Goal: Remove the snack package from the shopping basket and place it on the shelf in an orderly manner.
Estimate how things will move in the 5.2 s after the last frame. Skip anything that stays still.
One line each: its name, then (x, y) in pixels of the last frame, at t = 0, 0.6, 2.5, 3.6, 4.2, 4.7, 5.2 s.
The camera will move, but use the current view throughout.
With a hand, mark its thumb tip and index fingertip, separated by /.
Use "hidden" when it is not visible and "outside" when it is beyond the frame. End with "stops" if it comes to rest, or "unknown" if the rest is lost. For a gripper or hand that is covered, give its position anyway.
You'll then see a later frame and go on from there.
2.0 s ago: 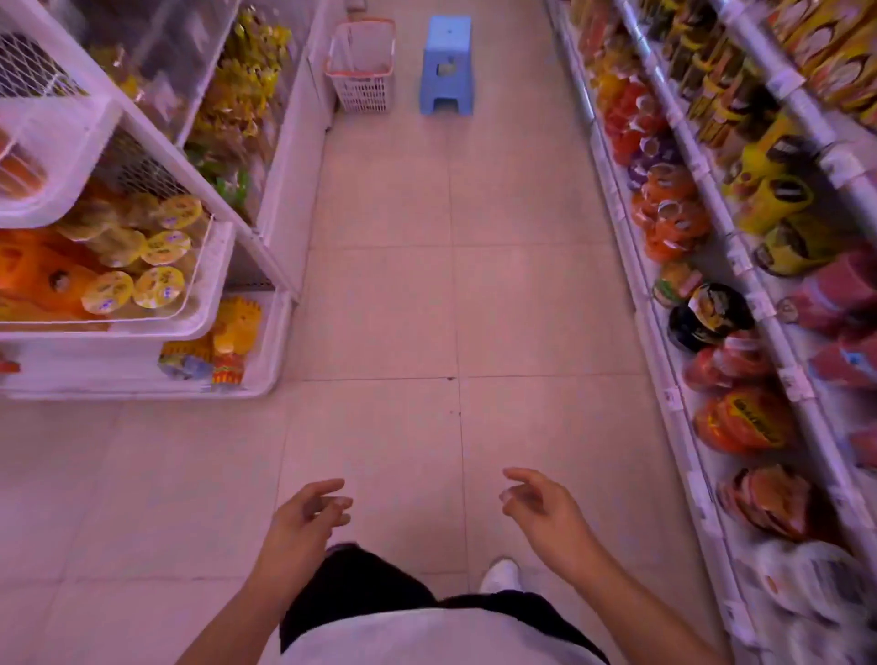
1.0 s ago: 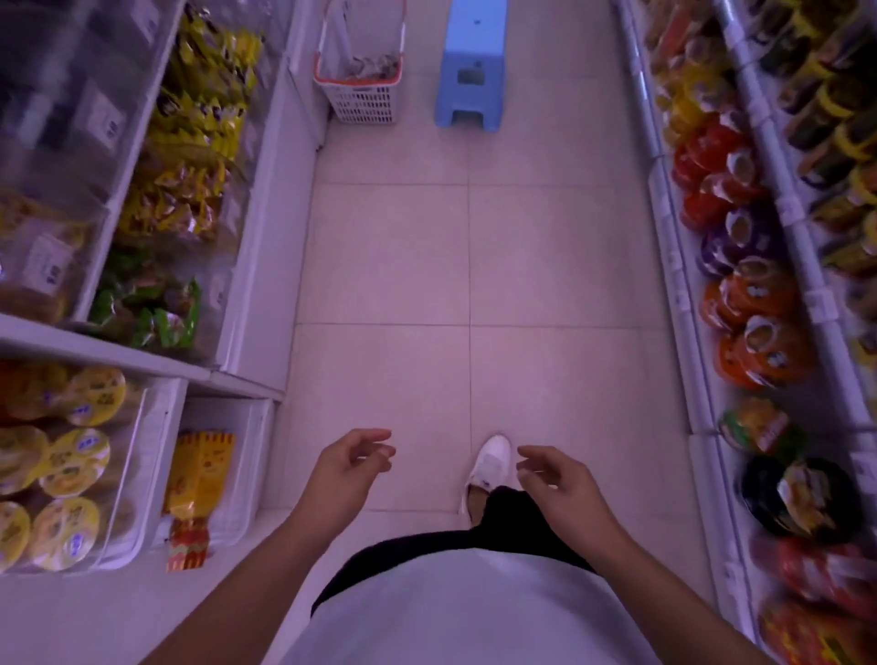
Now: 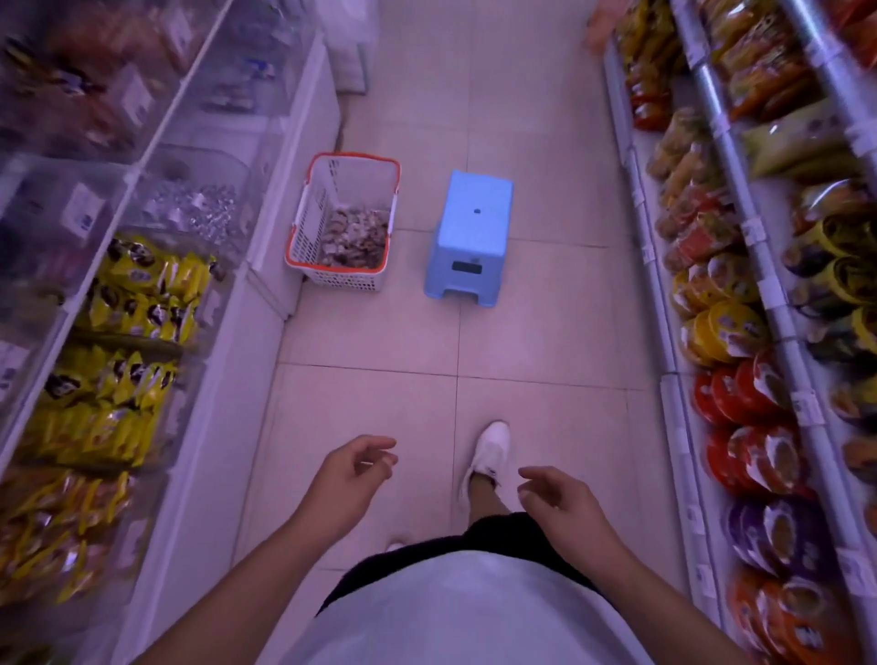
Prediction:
bunch of small clear-wrapped snack packets: hidden hidden hidden hidden (325, 222) (292, 130) (293, 152)
left hand: (389, 460)/(397, 448) (406, 242)/(411, 230) (310, 191)/(309, 196) (352, 256)/(339, 251) (323, 237)/(325, 242) (285, 155)/(289, 152) (279, 150)/(287, 155)
right hand: (523, 497)/(514, 476) (506, 249)/(498, 243) (341, 180)/(330, 184) (362, 249)/(342, 247) (328, 216)/(331, 220) (291, 124)/(287, 133) (295, 155)/(281, 156)

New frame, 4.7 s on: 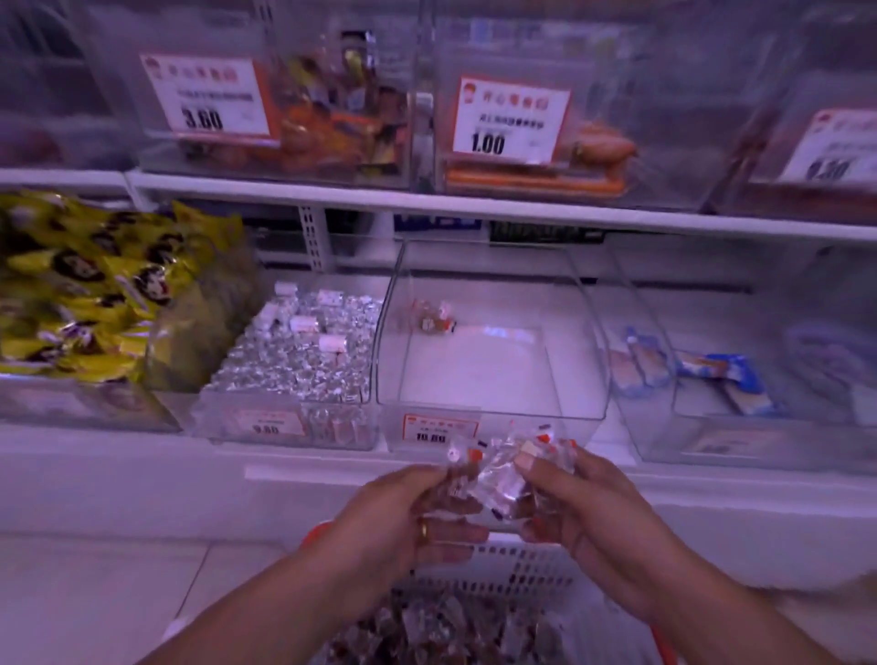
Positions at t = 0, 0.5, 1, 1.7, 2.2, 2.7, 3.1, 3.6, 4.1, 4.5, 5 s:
bunch of small clear-wrapped snack packets: (502, 473) (469, 500) (498, 452) (461, 483) (453, 364) (427, 329) (427, 327) (432, 329) stops
left hand: (446, 472)/(474, 483) (461, 454)/(482, 479) (455, 462)/(458, 465) (416, 461)/(454, 475) (409, 342)/(450, 347) (377, 349)/(366, 321) (385, 358)/(371, 330) (383, 359)/(374, 331) (392, 452)/(407, 423) (391, 648)/(390, 620) (424, 655)/(426, 602)
right hand: (515, 468)/(502, 463) (496, 499)/(454, 462) (526, 429)/(520, 430) (456, 501)/(462, 482) (443, 392)/(427, 374) (435, 342)/(421, 317) (427, 334)/(435, 302) (440, 343)/(446, 295) (489, 472)/(469, 469) outside/(510, 646) outside/(457, 589)

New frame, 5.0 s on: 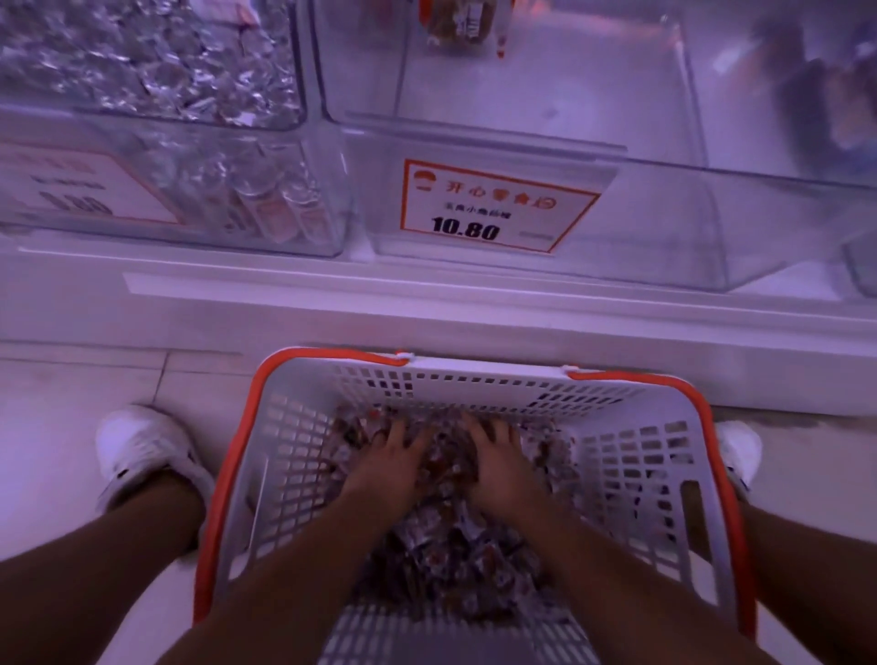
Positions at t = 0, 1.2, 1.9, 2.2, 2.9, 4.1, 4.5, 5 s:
bunch of small clear-wrapped snack packets: hidden (600, 479) (602, 355) (598, 356) (567, 334) (488, 364) (497, 384) (437, 362)
left hand: (428, 474)/(431, 422) (588, 450)/(539, 356) (520, 380)/(537, 314) (519, 471)/(476, 304) (477, 396)/(446, 283) (486, 331)/(455, 280) (517, 326)/(511, 292) (439, 299)/(401, 250)
right hand: (463, 483)/(466, 409) (650, 446)/(518, 392) (572, 352)/(529, 298) (567, 369)/(553, 305) (579, 323)/(564, 325) (492, 356)/(469, 322) (500, 367)/(448, 348) (637, 295)/(619, 192)

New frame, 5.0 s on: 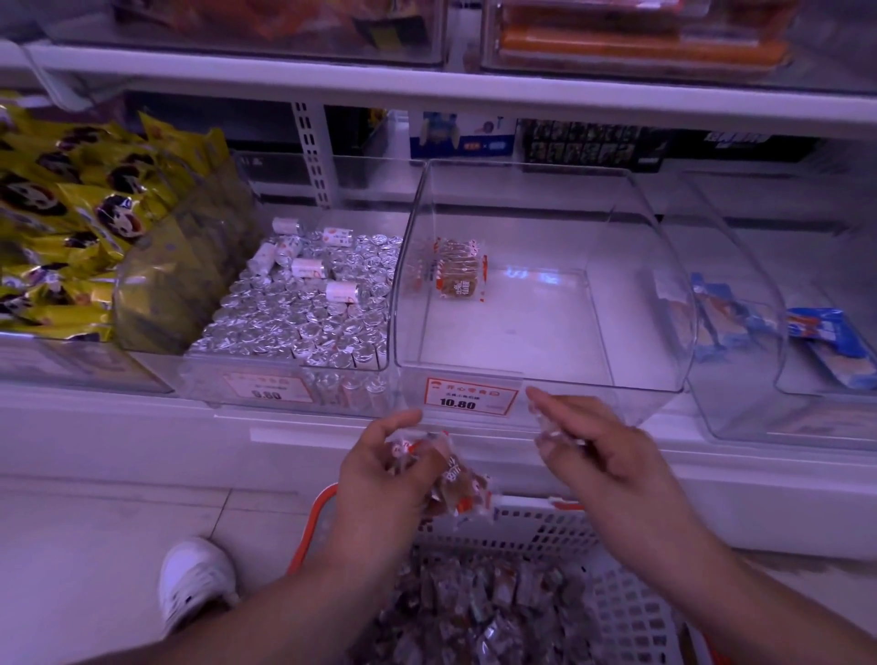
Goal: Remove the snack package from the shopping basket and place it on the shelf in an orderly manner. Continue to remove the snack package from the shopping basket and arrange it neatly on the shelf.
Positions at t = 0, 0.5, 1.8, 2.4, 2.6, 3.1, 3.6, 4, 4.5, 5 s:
bunch of small clear-wrapped snack packets: (445, 477) (463, 484) (452, 301) (452, 296) (450, 296) (455, 322) (456, 296) (451, 301) stops
left hand: (447, 444)/(427, 417) (449, 446)/(442, 421) (384, 323)/(377, 282) (391, 333)/(385, 290) (392, 335)/(385, 288) (394, 352)/(387, 302) (396, 356)/(389, 304) stops
right hand: (538, 440)/(517, 398) (485, 468)/(454, 479) (457, 312)/(454, 263) (462, 315)/(463, 259) (457, 318)/(458, 261) (473, 339)/(475, 258) (467, 301)/(462, 279) (453, 313)/(451, 265) (448, 309)/(447, 260) (443, 313)/(453, 258)

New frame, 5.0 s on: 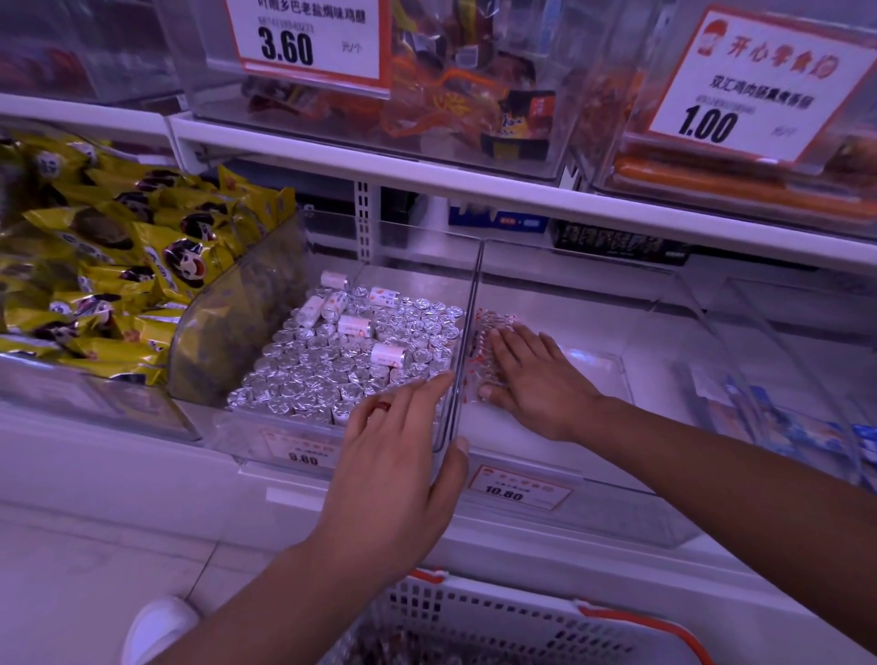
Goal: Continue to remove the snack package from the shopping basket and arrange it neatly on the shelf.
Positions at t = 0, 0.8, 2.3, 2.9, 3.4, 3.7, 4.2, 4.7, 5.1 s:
bunch of small clear-wrapped snack packets: hidden hidden (503, 639) (521, 596) (522, 578) (512, 586) (489, 562) (521, 608) (520, 612)
left hand: (459, 442)/(450, 382) outside/(398, 660) outside/(476, 641) (499, 562)/(534, 554) (487, 543)/(499, 523) (526, 552)/(508, 530) (468, 537)/(455, 496) (512, 581)/(515, 537) (518, 555)/(535, 543)
right hand: (483, 386)/(495, 330) outside outside/(540, 607) (555, 587)/(538, 543) (560, 555)/(565, 536) (522, 585)/(517, 565) (563, 573)/(567, 527) (548, 586)/(554, 589) (557, 590)/(544, 597)

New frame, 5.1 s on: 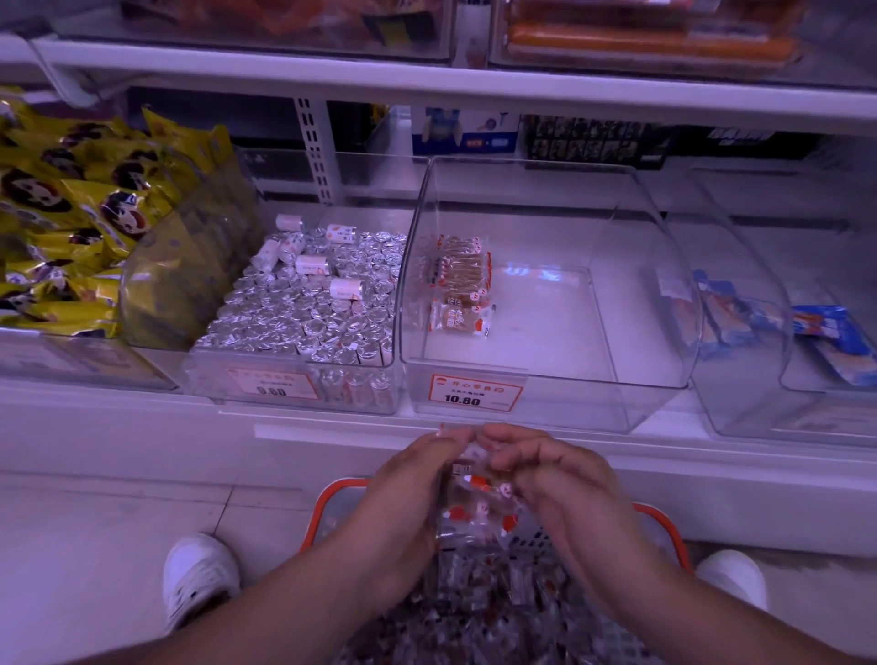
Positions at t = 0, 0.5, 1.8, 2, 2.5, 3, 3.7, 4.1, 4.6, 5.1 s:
bunch of small clear-wrapped snack packets: (477, 496) (488, 477) (486, 277) (452, 320) (446, 332) (454, 334) (443, 323) (452, 321) (447, 343) hidden
left hand: (473, 449)/(492, 439) (505, 463)/(489, 406) (353, 325)/(324, 259) (372, 341)/(362, 281) (379, 355)/(375, 295) (381, 358)/(382, 303) (385, 365)/(389, 313) (385, 365)/(387, 311) (430, 509)/(446, 493) outside/(454, 629)
right hand: (511, 476)/(494, 480) (477, 487)/(449, 470) (479, 298)/(472, 261) (454, 337)/(451, 317) (451, 345)/(436, 288) (450, 359)/(436, 310) (447, 339)/(442, 272) (451, 348)/(451, 260) (497, 543)/(478, 537) outside/(494, 616)

